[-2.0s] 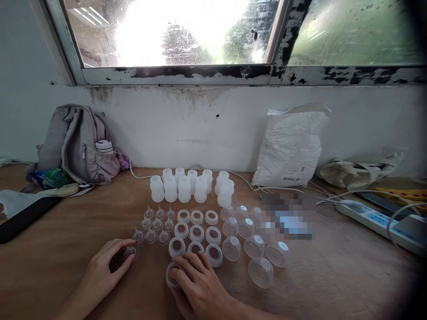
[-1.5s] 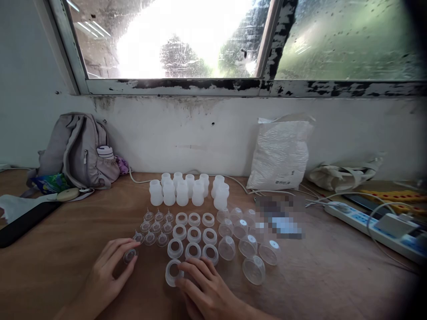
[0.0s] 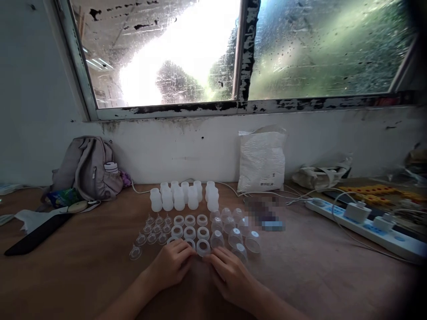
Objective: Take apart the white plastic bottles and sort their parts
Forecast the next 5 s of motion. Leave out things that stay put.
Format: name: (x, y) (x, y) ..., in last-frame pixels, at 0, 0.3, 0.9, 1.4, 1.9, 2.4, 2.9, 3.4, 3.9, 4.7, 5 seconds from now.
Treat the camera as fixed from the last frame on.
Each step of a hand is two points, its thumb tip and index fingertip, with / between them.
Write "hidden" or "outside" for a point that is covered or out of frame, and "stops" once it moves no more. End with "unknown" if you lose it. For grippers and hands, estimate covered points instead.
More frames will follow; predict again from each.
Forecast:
clear silicone nipple: (162, 239) (163, 237) (165, 232) (175, 241) (185, 253) (196, 264) (198, 264) (200, 263) (198, 256) stops
white plastic screw ring: (173, 264) (173, 264) (173, 264) (178, 269) (202, 253) (196, 264) (197, 265) (200, 261) (198, 258) stops
left hand: (190, 258)/(198, 257) (174, 236)/(180, 235) (163, 226)/(162, 228) (172, 237)/(177, 236) (201, 274)/(201, 262) (198, 282)/(199, 250) (199, 284)/(200, 254) (198, 278)/(202, 256) (194, 264)/(198, 254) stops
right hand: (213, 267)/(207, 268) (209, 274)/(205, 278) (208, 276)/(200, 275) (186, 278)/(181, 275) (206, 268)/(205, 250) (201, 277)/(194, 260) (200, 268)/(197, 264) (204, 253)/(204, 258) (202, 261)/(201, 249) (205, 266)/(201, 256) (205, 265)/(201, 255)

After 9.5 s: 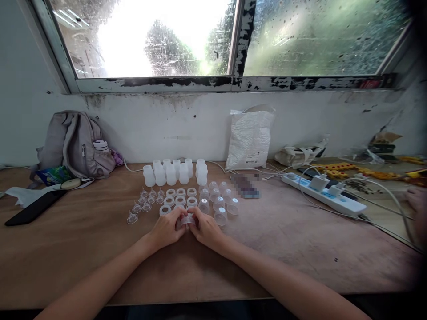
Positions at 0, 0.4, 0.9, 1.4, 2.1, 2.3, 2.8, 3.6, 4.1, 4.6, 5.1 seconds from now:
clear silicone nipple: (187, 220) (187, 223) (184, 225) (187, 222) (185, 218) (184, 219) (184, 222) (187, 223) (192, 219) (202, 211) (198, 211)
white plastic screw ring: (187, 219) (187, 220) (184, 223) (186, 221) (183, 218) (183, 219) (182, 222) (185, 224) (190, 219) (199, 212) (193, 212)
white plastic bottle body: (149, 176) (149, 176) (149, 176) (149, 176) (149, 176) (149, 176) (149, 176) (149, 176) (141, 168) (191, 226) (193, 226)
left hand: (183, 225)/(187, 218) (182, 224)/(186, 220) (180, 222)/(183, 217) (182, 222)/(186, 218) (185, 224)/(187, 213) (185, 225)/(186, 214) (180, 213)/(182, 211) (150, 170)/(147, 168) (143, 161)/(138, 162) (198, 228)/(192, 212) (202, 238)/(204, 227)
right hand: (193, 225)/(188, 216) (194, 225)/(190, 220) (188, 220)/(187, 218) (190, 218)/(189, 219) (192, 224)/(187, 217) (191, 225)/(187, 217) (191, 228)/(185, 220) (193, 228)/(187, 220) (198, 225)/(194, 215) (208, 214)/(205, 209) (195, 222)/(189, 208)

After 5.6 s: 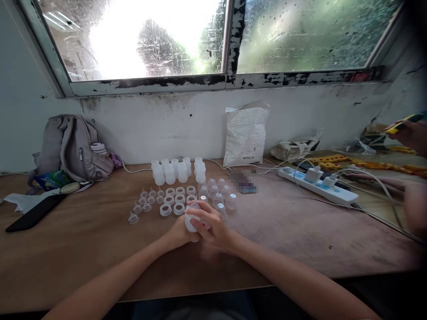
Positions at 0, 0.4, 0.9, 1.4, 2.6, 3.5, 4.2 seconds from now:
clear silicone nipple: (193, 207) (194, 209) (194, 205) (194, 208) (197, 212) (200, 214) (202, 219)
white plastic screw ring: (193, 211) (192, 212) (193, 209) (193, 213) (196, 216) (198, 218) (198, 221)
white plastic bottle body: (191, 223) (191, 225) (188, 235) (186, 237) (188, 240) (188, 240) (189, 227)
left hand: (202, 235)/(203, 223) (202, 236)/(203, 224) (196, 239)/(198, 236) (192, 243)/(198, 237) (197, 246)/(200, 240) (198, 247)/(199, 241) (193, 234)/(191, 222)

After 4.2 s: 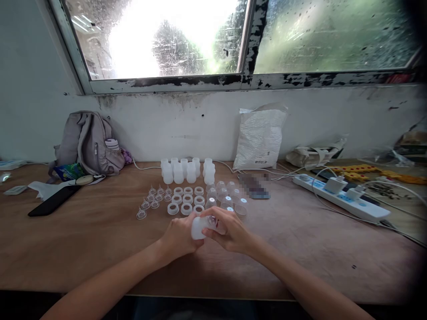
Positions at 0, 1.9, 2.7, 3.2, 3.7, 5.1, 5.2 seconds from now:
clear silicone nipple: (212, 221) (203, 208) (204, 204) (204, 203) (204, 204) hidden hidden
white plastic screw ring: (208, 223) (203, 211) (203, 210) (204, 209) (203, 210) (220, 236) (220, 233)
clear dome cap: (230, 212) (223, 214) (203, 206) (204, 204) (204, 204) (227, 236) (227, 233)
left hand: (201, 236)/(199, 223) (211, 237)/(208, 213) (210, 236)/(209, 215) (210, 237)/(211, 212) (211, 242)/(214, 214) (189, 233)/(190, 224) (190, 234)/(191, 224)
right hand: (206, 231)/(202, 219) (220, 216)/(220, 208) (207, 215)/(204, 198) (204, 217)/(205, 195) (202, 221)/(205, 196) (225, 225)/(216, 223) (225, 226)/(216, 224)

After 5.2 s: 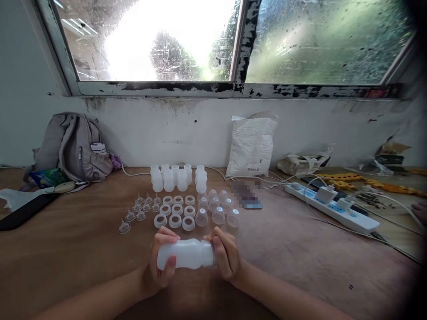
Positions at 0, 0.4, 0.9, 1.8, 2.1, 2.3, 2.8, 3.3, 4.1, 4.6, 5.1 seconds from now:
clear silicone nipple: hidden hidden hidden hidden hidden (207, 225) (196, 214) (195, 215) (135, 154) (141, 170) hidden
white plastic screw ring: (207, 254) (208, 240) (206, 240) (200, 241) (200, 234) (204, 228) (194, 220) (192, 221) (136, 160) (142, 173) (142, 173)
white plastic bottle body: (181, 254) (183, 240) (182, 241) (178, 237) (178, 234) (185, 237) (184, 243) (183, 246) (140, 172) (144, 183) (144, 184)
clear dome cap: (216, 253) (215, 241) (213, 241) (207, 241) (207, 234) (209, 224) (196, 214) (195, 214) (135, 154) (141, 169) (141, 169)
left hand: (174, 256)/(175, 243) (176, 232)/(178, 230) (176, 241)/(178, 231) (168, 224)/(174, 228) (173, 231)/(173, 224) (187, 244)/(187, 227) (191, 245)/(187, 214) (191, 244)/(184, 227) (145, 169)/(141, 165) (149, 185)/(144, 176) unknown
right hand: (214, 245)/(204, 241) (210, 220)/(211, 236) (209, 223)/(208, 236) (208, 232)/(206, 239) (208, 219)/(203, 229) (209, 210)/(207, 219) (193, 228)/(198, 202) (196, 227)/(194, 203) (202, 221)/(200, 206) (196, 226)/(194, 213) (194, 230)/(192, 215)

